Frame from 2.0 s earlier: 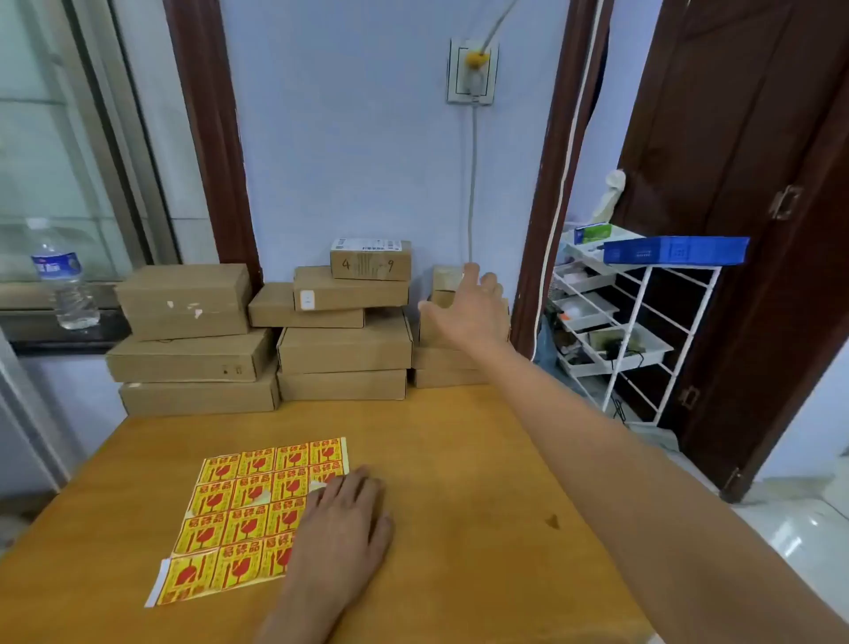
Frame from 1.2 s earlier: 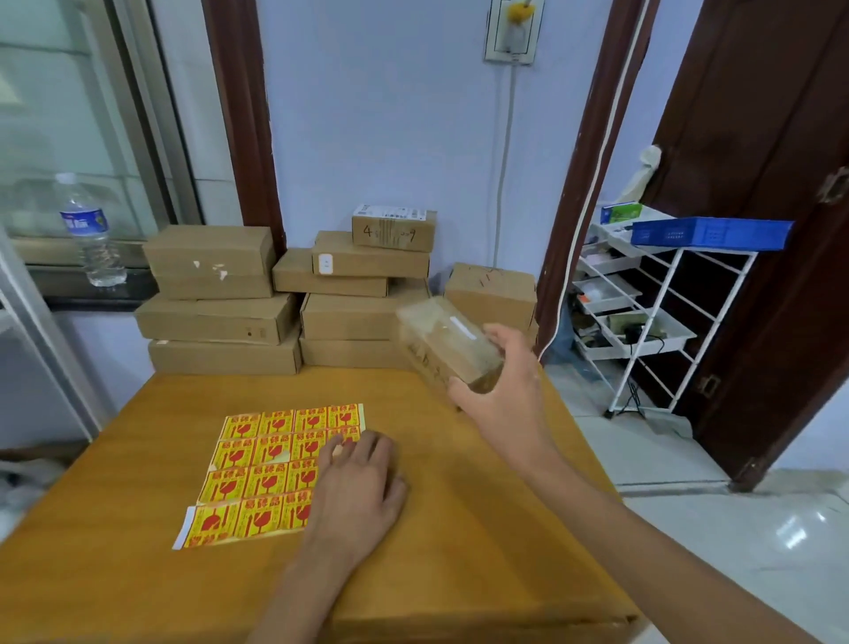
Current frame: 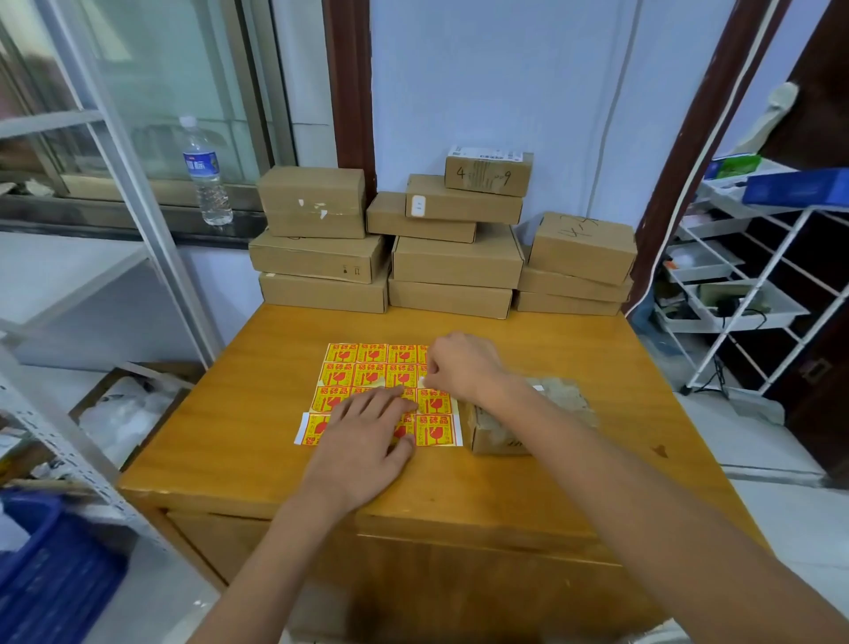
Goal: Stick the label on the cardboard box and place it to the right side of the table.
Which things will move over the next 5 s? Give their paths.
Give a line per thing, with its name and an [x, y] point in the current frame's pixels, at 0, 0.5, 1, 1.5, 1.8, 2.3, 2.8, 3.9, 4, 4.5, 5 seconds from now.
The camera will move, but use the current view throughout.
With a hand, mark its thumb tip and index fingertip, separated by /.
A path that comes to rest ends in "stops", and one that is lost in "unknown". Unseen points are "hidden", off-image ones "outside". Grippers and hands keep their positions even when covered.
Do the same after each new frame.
yellow and red fragile label: [437, 357] [441, 344] [509, 356] [535, 378] [542, 384] [530, 385] [527, 395] [530, 401] stops
left hand: [413, 431]/[416, 403] [413, 431]/[416, 404] [411, 429]/[414, 399] [534, 381]/[544, 405] [537, 381]/[531, 404] [526, 394]/[521, 355] [526, 400]/[524, 373] [528, 405]/[526, 390] [529, 405]/[526, 388] [521, 401]/[527, 385] [517, 410]/[523, 386]
right hand: [424, 375]/[434, 378] [440, 330]/[440, 335] [518, 345]/[523, 348] [542, 399]/[551, 406] [555, 363]/[558, 369] [537, 366]/[546, 381] [530, 377]/[545, 390] [529, 382]/[550, 389] [531, 385]/[545, 381] [548, 399]/[532, 388] [552, 400]/[537, 390]

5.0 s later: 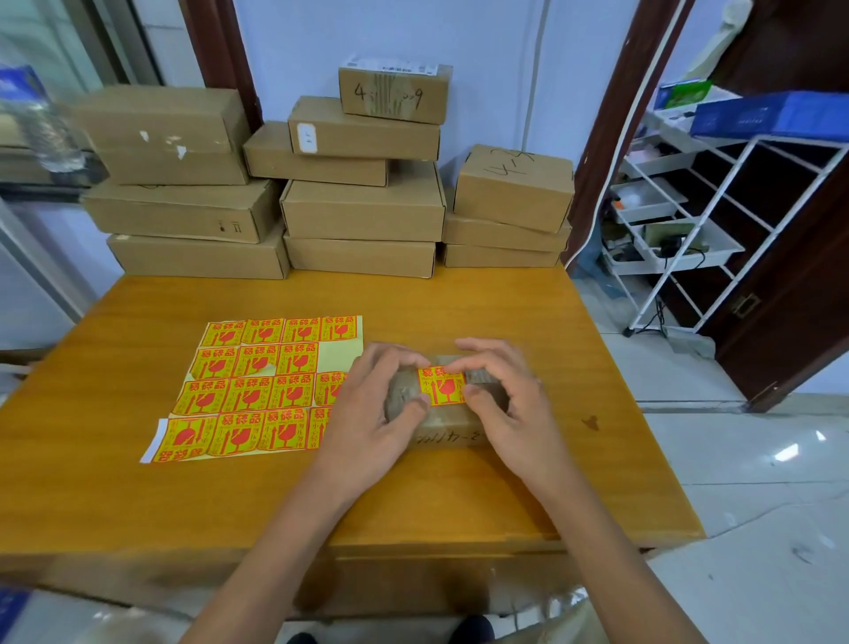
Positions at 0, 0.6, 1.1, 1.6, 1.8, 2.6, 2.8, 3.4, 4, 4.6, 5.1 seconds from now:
small taped cardboard box: [444, 409] [444, 409] [444, 409] [444, 409] [444, 409] [444, 409] [459, 413] [460, 396] [489, 275] [492, 266] [493, 267]
yellow and red fragile label: [442, 385] [441, 385] [442, 387] [443, 388] [443, 389] [451, 394] [452, 397] [457, 382] [489, 263] [489, 250] [492, 250]
left hand: [425, 399]/[432, 368] [424, 398]/[430, 368] [424, 399]/[430, 372] [424, 399]/[427, 375] [425, 400]/[430, 376] [431, 405]/[434, 381] [457, 442]/[436, 379] [458, 436]/[425, 351] [487, 294]/[439, 258] [465, 279]/[438, 269] [470, 277]/[442, 269]
right hand: [467, 381]/[449, 371] [464, 387]/[452, 373] [464, 389]/[451, 373] [462, 395]/[451, 379] [466, 386]/[448, 371] [498, 393]/[476, 362] [475, 424]/[474, 384] [475, 437]/[482, 374] [503, 298]/[512, 255] [505, 279]/[544, 246] [552, 170]/[569, 205]

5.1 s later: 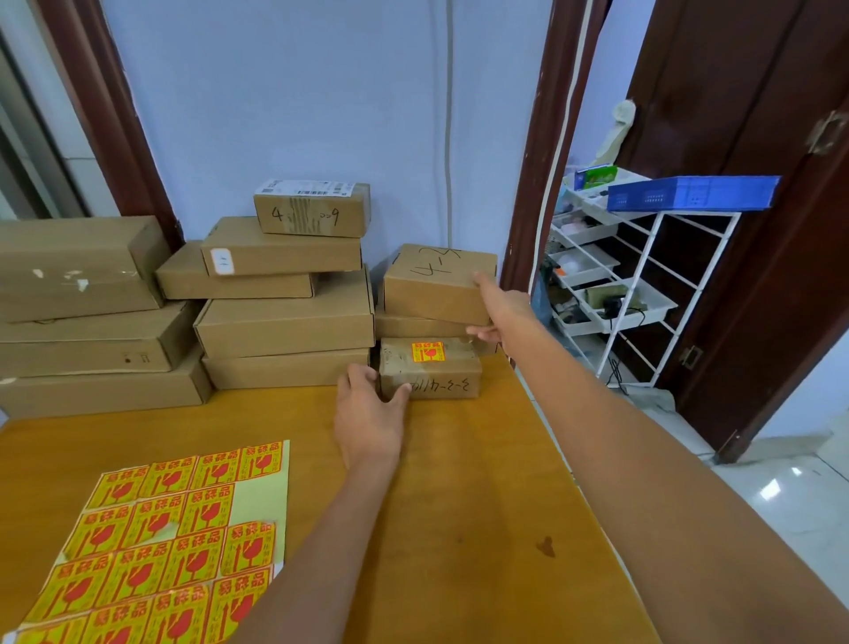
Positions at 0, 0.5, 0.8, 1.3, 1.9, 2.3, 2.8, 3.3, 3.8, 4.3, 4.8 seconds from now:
cardboard box marked 4-34: [439, 281] [455, 309] [393, 500] [384, 581] [390, 569] stops
yellow and red fragile label: [248, 546] [248, 546] [248, 546] [248, 546] [248, 546] [223, 542] [362, 499] [386, 530] [390, 526] [384, 525] [381, 526]
left hand: [405, 382]/[375, 378] [375, 393]/[354, 369] [263, 543]/[265, 495] outside/[153, 613] [148, 634]/[168, 588] [143, 633]/[168, 578] [243, 579]/[250, 535] [340, 538]/[337, 500] [363, 532]/[346, 498] [364, 539]/[347, 497] [359, 549]/[360, 500]
right hand: [474, 270]/[499, 296] [516, 301]/[532, 322] [473, 477]/[487, 483] [459, 545]/[503, 527] [217, 551]/[226, 535] [195, 537]/[200, 540] [356, 491]/[348, 493] [377, 513]/[359, 469] [379, 508]/[367, 468] [378, 503]/[369, 473] [372, 513]/[370, 488]

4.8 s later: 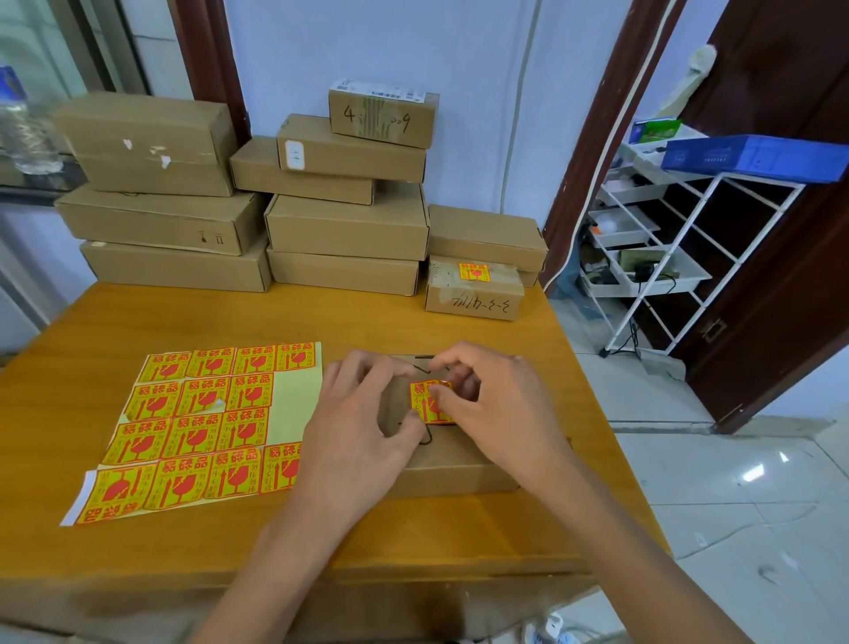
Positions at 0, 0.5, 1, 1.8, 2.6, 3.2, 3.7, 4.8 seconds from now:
left hand: [417, 410]/[420, 373] [417, 413]/[420, 394] [417, 412]/[419, 392] [417, 414]/[419, 392] [417, 409]/[417, 393] [426, 403]/[418, 361] [404, 391]/[427, 383] [416, 392]/[368, 335]
right hand: [428, 387]/[427, 367] [439, 382]/[437, 369] [447, 398]/[439, 381] [453, 406]/[446, 389] [449, 413]/[449, 393] [455, 404]/[449, 378] [467, 395]/[449, 381] [462, 399]/[507, 343]

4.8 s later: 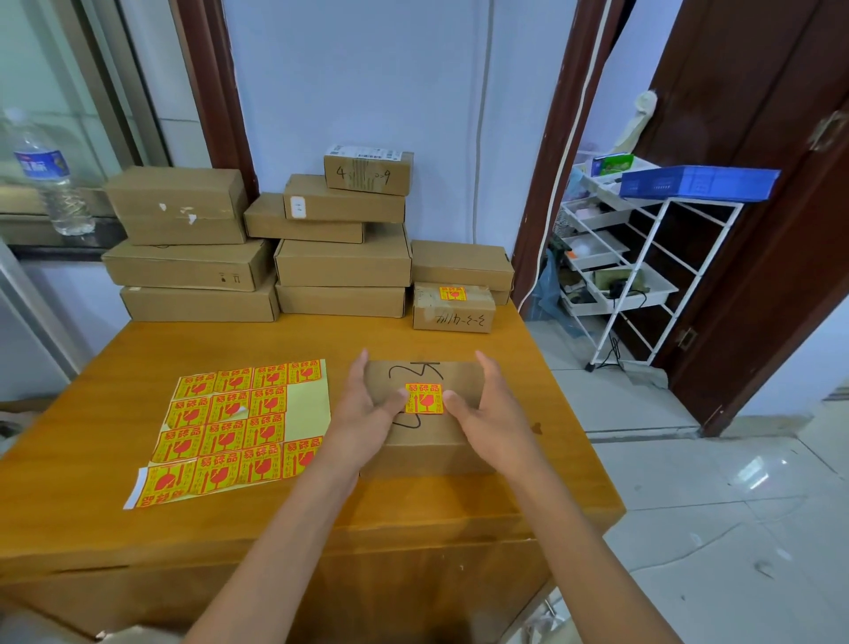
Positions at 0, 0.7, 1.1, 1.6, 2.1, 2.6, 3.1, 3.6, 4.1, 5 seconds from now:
cardboard box marked 4-34: [424, 416] [425, 417] [424, 403] [444, 376] [455, 343] [456, 330] stops
flat plain cardboard box: [460, 264] [460, 264] [460, 264] [460, 264] [460, 264] [460, 264] [460, 264] [458, 257] [480, 255] [447, 425]
yellow and red fragile label: [423, 398] [423, 404] [421, 391] [440, 363] [452, 330] [453, 316] stops
left hand: [405, 387]/[364, 345] [411, 408]/[358, 360] [407, 387]/[357, 343] [417, 360]/[386, 335] [444, 374]/[400, 315] [443, 344]/[399, 304] [447, 347]/[398, 304] [448, 346]/[404, 302] [440, 332]/[391, 288] [266, 447]/[273, 432]
right hand: [443, 390]/[478, 345] [442, 397]/[488, 356] [450, 384]/[486, 343] [478, 366]/[507, 338] [483, 346]/[503, 328] [481, 331]/[499, 317] [480, 264]/[500, 251] [480, 262]/[479, 245] [516, 274]/[515, 255] [482, 464]/[490, 422]

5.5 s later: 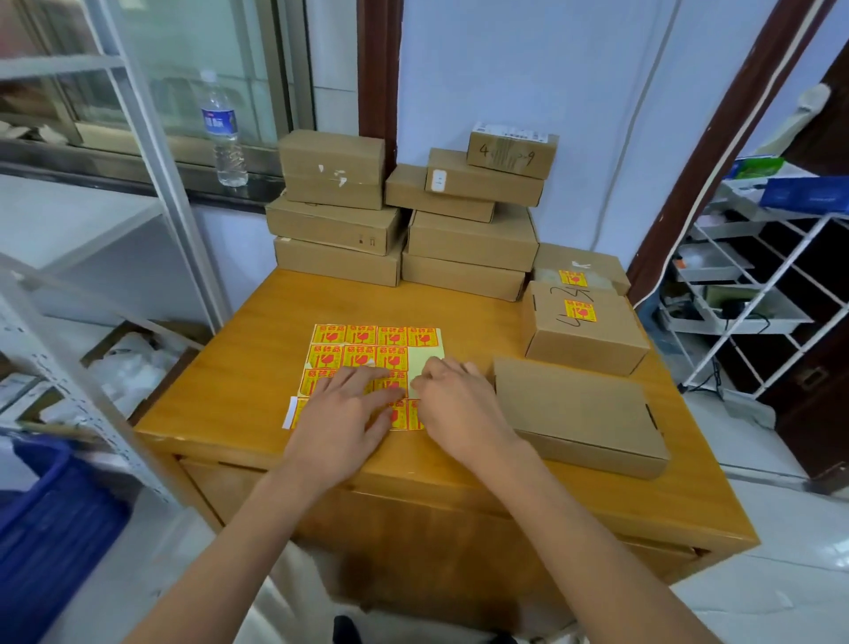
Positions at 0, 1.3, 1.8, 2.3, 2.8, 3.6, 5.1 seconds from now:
yellow and red fragile label: [390, 416] [390, 416] [390, 416] [390, 416] [388, 415] [440, 369] [573, 391]
sheet of yellow fragile labels: [371, 374] [371, 374] [382, 374] [385, 376] [390, 376] stops
left hand: [389, 411]/[402, 390] [390, 407]/[402, 395] [365, 409]/[380, 389] [374, 399]/[382, 395] [377, 405]/[378, 399] [373, 401]/[375, 397] [563, 379]/[566, 355]
right hand: [420, 391]/[414, 380] [412, 417]/[414, 399] [398, 401]/[400, 400] [400, 404]/[408, 410] [401, 386]/[409, 392] [444, 350]/[445, 364] [582, 378]/[583, 391]

